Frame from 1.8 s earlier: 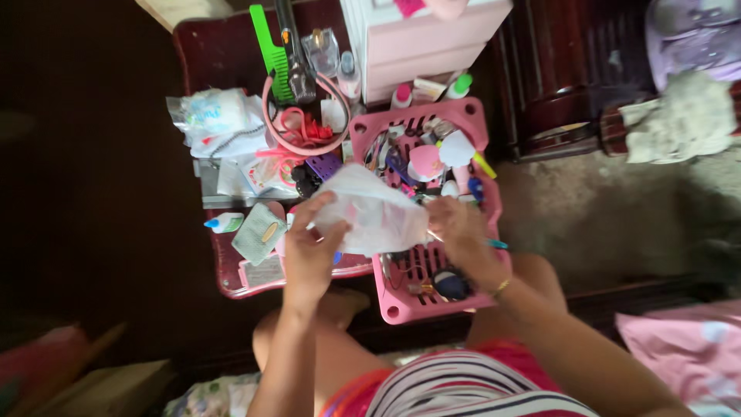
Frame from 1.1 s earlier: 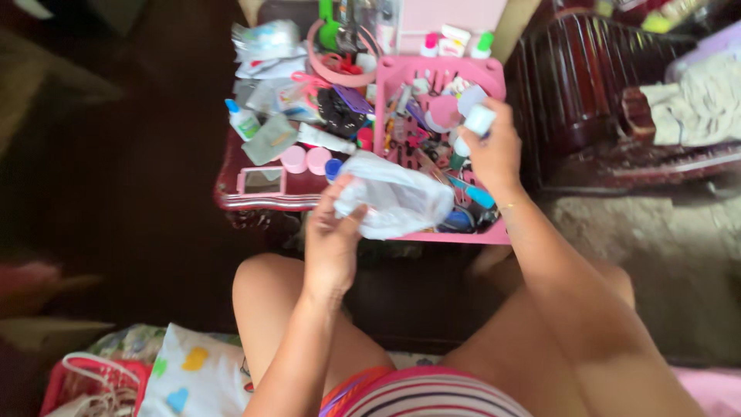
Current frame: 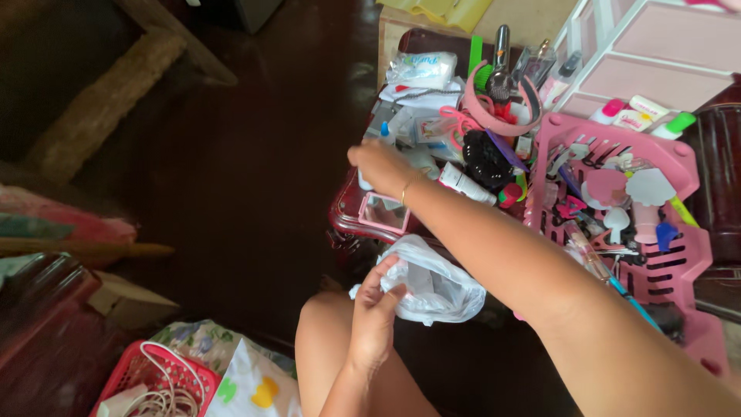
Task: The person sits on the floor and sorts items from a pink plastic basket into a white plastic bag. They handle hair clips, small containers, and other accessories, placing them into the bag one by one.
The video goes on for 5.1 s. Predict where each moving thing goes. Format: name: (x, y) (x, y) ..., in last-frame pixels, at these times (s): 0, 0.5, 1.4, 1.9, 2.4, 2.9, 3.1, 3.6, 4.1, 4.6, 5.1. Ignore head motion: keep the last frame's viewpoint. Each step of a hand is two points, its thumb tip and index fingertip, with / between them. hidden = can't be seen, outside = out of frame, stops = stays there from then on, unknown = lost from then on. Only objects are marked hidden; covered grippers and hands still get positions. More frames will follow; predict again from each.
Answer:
white plastic bag: (431, 284) (419, 281) (432, 271) (435, 251) (418, 248) (428, 266) (451, 267) (450, 278) (469, 290) (473, 295) (476, 293)
small round pink jar: (617, 317) (617, 317) (490, 237) (460, 281) (450, 293) (440, 304) hidden hidden hidden hidden hidden
left hand: (403, 289)/(401, 257) (390, 275)/(391, 242) (407, 245)/(412, 217) (404, 234)/(409, 206) (402, 235)/(408, 201) (393, 254)/(399, 239) (406, 253)/(415, 235) (417, 254)/(420, 230) (438, 267)/(443, 238) (443, 273)/(447, 244) (443, 274)/(447, 244)
right hand: (365, 166)/(356, 162) (474, 175)/(477, 171) (447, 215)/(462, 200) (448, 226)/(453, 219) (440, 255)/(436, 220) (473, 253)/(469, 250) (510, 225)/(512, 220) (507, 223)/(509, 228) (495, 262)/(494, 259) (501, 248)/(507, 253) (491, 257)/(499, 245)

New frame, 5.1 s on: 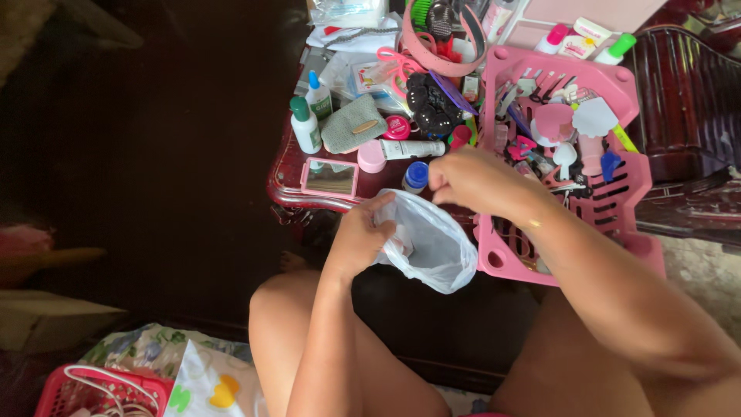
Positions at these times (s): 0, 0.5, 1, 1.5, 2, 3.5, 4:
white plastic bag: (426, 241) (410, 240) (407, 229) (398, 240) (404, 246) (408, 231) (401, 235)
hot pink round tin: (396, 127) (396, 127) (396, 127) (396, 127) (396, 127) (395, 122) (398, 204)
white cosmetic tube: (412, 149) (388, 146) (407, 153) (419, 152) stops
left hand: (392, 226)/(394, 196) (379, 221)/(378, 189) (369, 217)/(368, 186) (371, 220)/(368, 190) (373, 223)/(371, 193) (377, 215)/(379, 182) (375, 209)/(381, 179)
right hand: (438, 203)/(444, 190) (393, 161)/(393, 142) (420, 163)/(423, 147) (423, 185)/(424, 174) (365, 175)/(375, 139) (397, 136)/(392, 105) (408, 205)/(403, 181)

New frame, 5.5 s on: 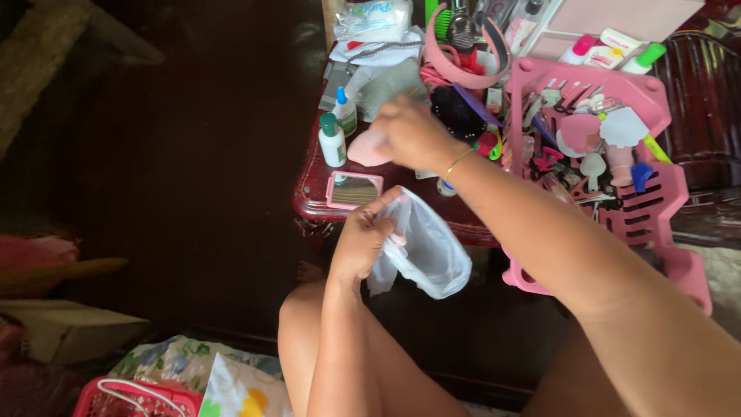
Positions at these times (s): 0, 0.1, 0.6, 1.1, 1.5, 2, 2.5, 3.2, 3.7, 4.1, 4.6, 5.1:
white plastic bag: (424, 244) (420, 246) (425, 244) (419, 235) (418, 243) (419, 246) (425, 239) (427, 241) (430, 243) (432, 243) (419, 162) (394, 96)
pale pink oval case: (367, 147) (368, 146) (377, 125) (425, 243) (434, 234) (441, 225) (418, 229) hidden hidden hidden hidden (379, 161)
black beaded scrunchie: (457, 114) (457, 114) (457, 114) (457, 114) (457, 114) (457, 114) (457, 114) (444, 102) (466, 36) (465, 56) stops
left hand: (394, 226)/(401, 190) (392, 227)/(399, 191) (396, 227)/(402, 192) (403, 230)/(411, 195) (405, 226)/(410, 192) (396, 221)/(400, 185) (402, 224)/(405, 185) (403, 226)/(404, 186) (406, 226)/(408, 185) (410, 225)/(411, 183) (381, 124)/(391, 42) (368, 71)/(368, 5)
right hand: (381, 153)/(377, 133) (384, 171)/(376, 140) (396, 139)/(387, 117) (420, 258)/(432, 242) (430, 244)/(445, 235) (453, 227)/(458, 225) (449, 224)/(450, 211) (446, 145)/(438, 144) (474, 57)/(470, 48) (455, 212)/(454, 186) (480, 138)/(475, 135) (469, 51)/(470, 46)

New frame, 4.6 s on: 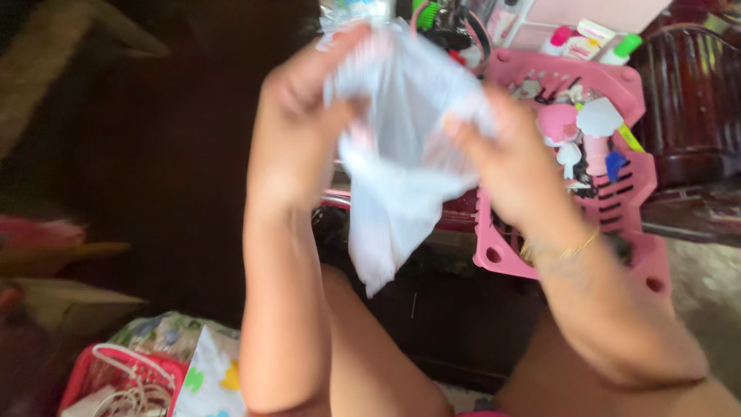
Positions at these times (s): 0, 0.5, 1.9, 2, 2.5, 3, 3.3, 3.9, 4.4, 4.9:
white plastic bag: (399, 151) (382, 91) (354, 223) (354, 223) (354, 223) (354, 223) (390, 150) (408, 135) (426, 145) (426, 145)
thin cotton swab: (413, 305) (413, 305) (413, 305) (413, 305) (401, 273) (387, 238) (418, 133) hidden hidden hidden
left hand: (355, 112)/(361, 37) (352, 65)/(351, 5) (389, 267)/(386, 255) (385, 269)/(381, 256) (399, 273)/(391, 260) (357, 187)/(337, 159) (373, 146)/(364, 145) (400, 87)/(393, 75) (480, 148)/(475, 131) (426, 163)/(442, 153)
right hand: (451, 128)/(447, 125) (451, 48)/(452, 43) (393, 308)/(394, 311) (396, 310)/(397, 312) (390, 298)/(391, 294) (384, 250)/(384, 247) (406, 148)/(402, 144) (480, 158)/(467, 143) (531, 227)/(543, 211) (582, 187)/(569, 183)

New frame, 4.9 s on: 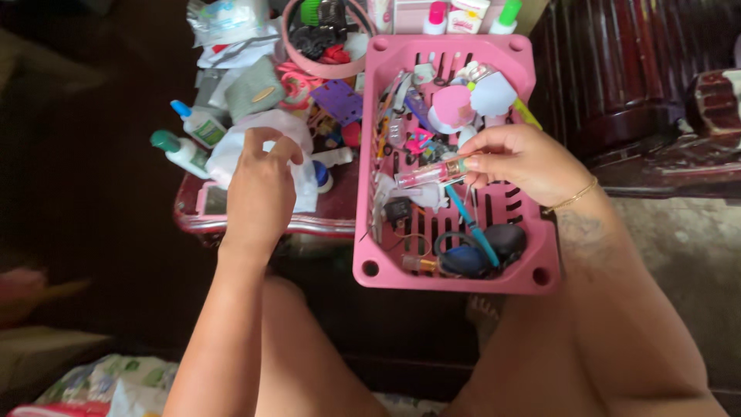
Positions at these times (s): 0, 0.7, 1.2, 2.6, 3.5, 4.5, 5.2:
white plastic bag: (257, 156) (254, 156) (224, 134) (369, 297) (370, 285) (371, 285) (381, 295)
hot pink round tin: hidden hidden (227, 142) (349, 268) hidden hidden hidden
pink lip gloss tube: (432, 173) (268, 125) hidden hidden hidden hidden hidden
black plug adapter: (397, 210) (397, 210) (397, 210) hidden (385, 145) (264, 173) (264, 173)
purple mermaid tail hair clip: (411, 193) (411, 193) (411, 193) (411, 193) (411, 193) (411, 193) (411, 161)
left hand: (286, 171)/(299, 159) (230, 144)/(238, 93) (160, 96)/(131, 14) (342, 282)/(339, 237) (345, 273)/(338, 229) (349, 274)/(343, 229) (362, 272)/(359, 228)
right hand: (472, 165)/(462, 161) (281, 135)/(280, 116) (465, 102)/(462, 92) (414, 190)/(402, 176) (398, 93)/(392, 85) (371, 132)/(367, 126) (431, 152)/(430, 152)

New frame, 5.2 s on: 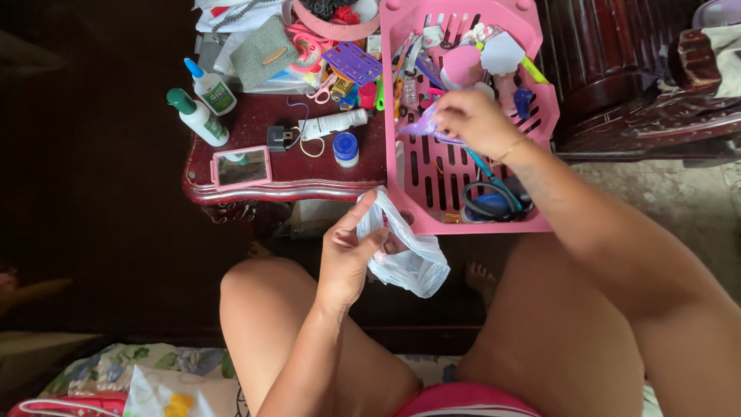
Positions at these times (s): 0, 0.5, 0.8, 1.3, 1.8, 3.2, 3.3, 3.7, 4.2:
white plastic bag: (405, 253) (392, 238) (384, 234) (379, 234) (380, 235) (384, 231) (383, 230) (383, 227) (383, 233)
purple mermaid tail hair clip: (426, 123) (435, 103) (357, 82) (313, 89) stops
small white printed box: hidden hidden hidden hidden (402, 153) (320, 106) (318, 106) (319, 111) (315, 111)
left hand: (385, 232)/(378, 190) (374, 223)/(364, 182) (369, 218)/(356, 177) (360, 217)/(350, 176) (363, 217)/(353, 179) (373, 214)/(364, 173) (370, 212)/(362, 172) (369, 211)/(359, 171) (374, 217)/(364, 175)
right hand: (438, 119)/(437, 120) (466, 78)/(469, 81) (395, 55)/(396, 56) (402, 66)/(396, 59) (405, 166)/(402, 146) (355, 81)/(356, 84) (343, 77)/(353, 86) (331, 76)/(349, 90) (468, 81)/(464, 83)

